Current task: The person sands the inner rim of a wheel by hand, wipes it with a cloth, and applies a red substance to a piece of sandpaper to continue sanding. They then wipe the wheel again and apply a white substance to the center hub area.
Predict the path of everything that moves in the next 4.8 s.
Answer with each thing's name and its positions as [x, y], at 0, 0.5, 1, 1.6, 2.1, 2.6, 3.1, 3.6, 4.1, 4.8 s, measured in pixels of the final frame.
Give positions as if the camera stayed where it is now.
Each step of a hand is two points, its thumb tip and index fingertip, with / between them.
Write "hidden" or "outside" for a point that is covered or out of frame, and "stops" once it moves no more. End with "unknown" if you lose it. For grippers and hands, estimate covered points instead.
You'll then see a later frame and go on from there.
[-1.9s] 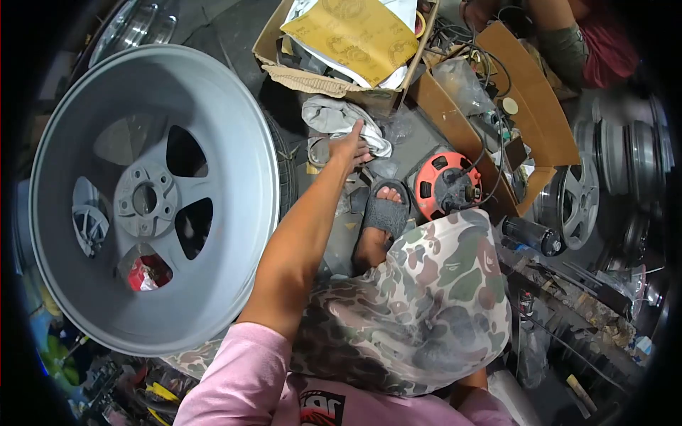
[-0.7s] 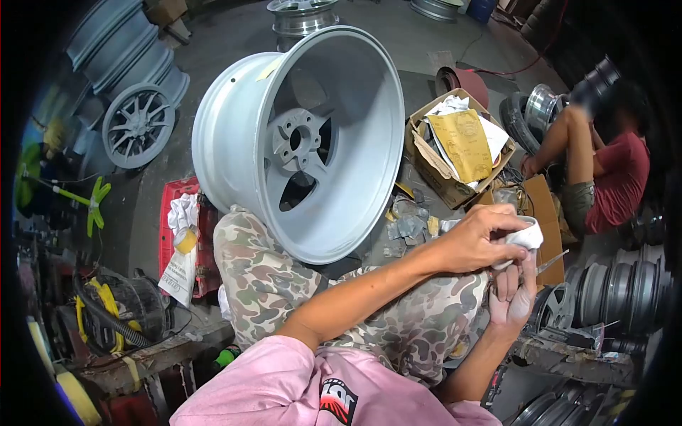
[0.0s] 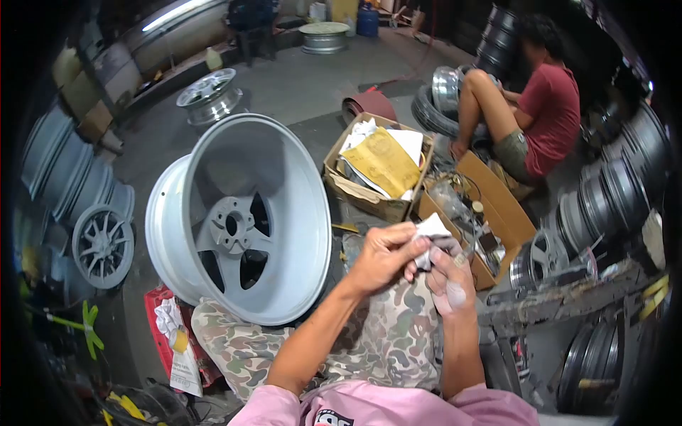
white cloth rag: [430, 234] [432, 245] [437, 248] [437, 252] [434, 248] [431, 250] [440, 252] [417, 238] [411, 244] [388, 233]
small scraper knife: [468, 247] [469, 261] [477, 276] [453, 295] [455, 298] [448, 294] [445, 277] [442, 258] [439, 236] [447, 280]
left hand: [425, 241]/[434, 242] [431, 258]/[433, 253] [433, 254]/[433, 259] [428, 254]/[433, 258] [422, 251]/[429, 257] [421, 259]/[432, 253] [423, 261]/[436, 254] [408, 250]/[421, 235] [389, 230]/[399, 230] [381, 253]/[378, 220]
right hand: [438, 253]/[432, 247] [444, 255]/[439, 251] [437, 267]/[435, 261] [432, 277]/[434, 270] [439, 276]/[441, 272] [430, 277]/[435, 278] [453, 122]/[428, 80] [226, 46]/[227, 34] [420, 239]/[419, 225] [443, 274]/[446, 269]

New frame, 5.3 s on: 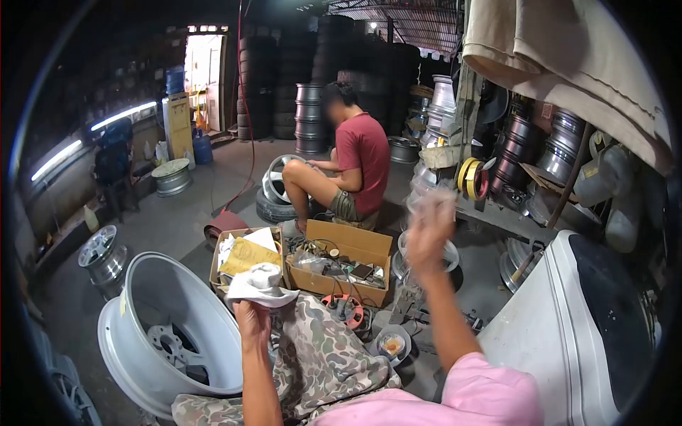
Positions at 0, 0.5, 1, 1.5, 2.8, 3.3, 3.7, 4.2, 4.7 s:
white cloth rag: [259, 286] [269, 287] [271, 282] [273, 298] [312, 259] [294, 323] [292, 327] stops
left hand: [251, 284]/[246, 271] [260, 285]/[266, 273] [262, 290]/[264, 275] [282, 294]/[282, 282] [297, 224]/[297, 223] [296, 325]/[289, 325] [168, 297]/[158, 283] [120, 307]/[114, 317] [113, 304]/[112, 315]
right hand: [418, 209]/[417, 199] [368, 142]/[368, 139] [236, 331]/[218, 330] [301, 292]/[302, 301] [342, 341]/[343, 348] [330, 346]/[330, 349] [313, 330]/[319, 343] [306, 350]/[309, 345] [329, 345]/[329, 343]

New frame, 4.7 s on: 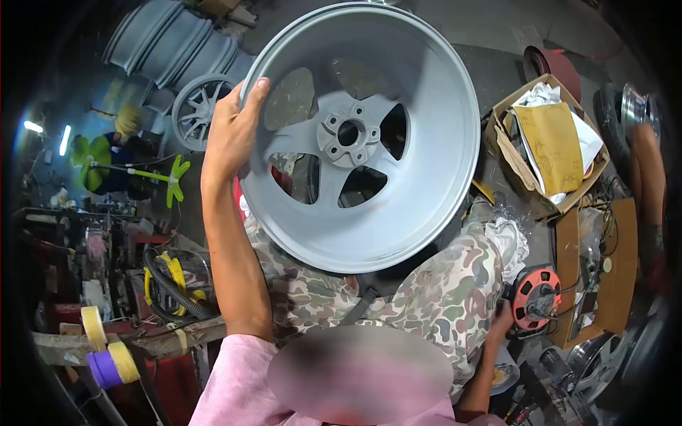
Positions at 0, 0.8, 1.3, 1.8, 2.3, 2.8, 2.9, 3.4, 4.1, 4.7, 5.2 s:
small scraper knife: hidden [385, 143] [379, 151] [371, 153] [368, 159] [371, 156] [374, 152] [375, 155] [368, 157] [363, 158] [366, 163]
left hand: [266, 77]/[270, 83] [251, 85]/[263, 81] [253, 85]/[261, 83] [252, 84]/[257, 81] [253, 85]/[258, 82] [252, 84]/[257, 82] [252, 84]/[257, 81] [250, 83]/[258, 82] [251, 83]/[257, 81] [250, 86]/[253, 88] [244, 89]/[248, 91]
right hand: [494, 304]/[497, 302] [385, 139]/[387, 138] [365, 149]/[368, 148] [351, 149]/[353, 150] [355, 153]/[359, 155] [360, 151]/[364, 152] [361, 151]/[364, 152] [359, 152]/[363, 153] [355, 151]/[358, 154] stops

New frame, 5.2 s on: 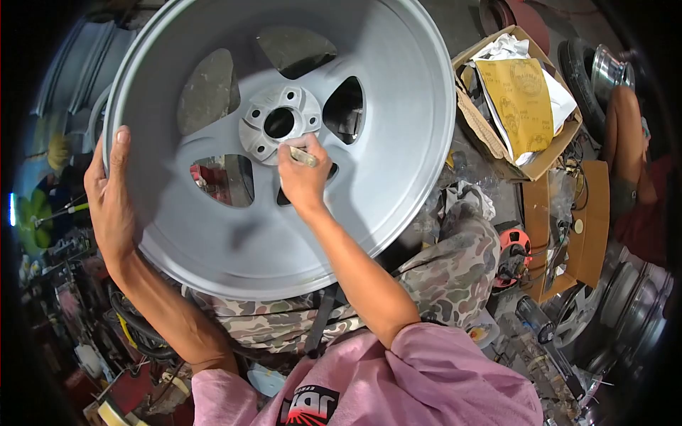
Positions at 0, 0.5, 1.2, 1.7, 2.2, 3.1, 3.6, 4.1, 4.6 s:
small scraper knife: [302, 157] [298, 158] [297, 115] [289, 113] [289, 114] [280, 119] [280, 119] hidden hidden
left hand: [122, 133]/[132, 124] [120, 130]/[131, 119] [124, 105]/[133, 109] stops
right hand: [281, 145]/[284, 148] [279, 147]/[284, 150] [289, 122]/[289, 112] [285, 131]/[279, 113] [285, 130]/[276, 113] [277, 135]/[266, 120] [286, 137]/[268, 125] [275, 129]/[275, 123] [273, 123]/[271, 122]

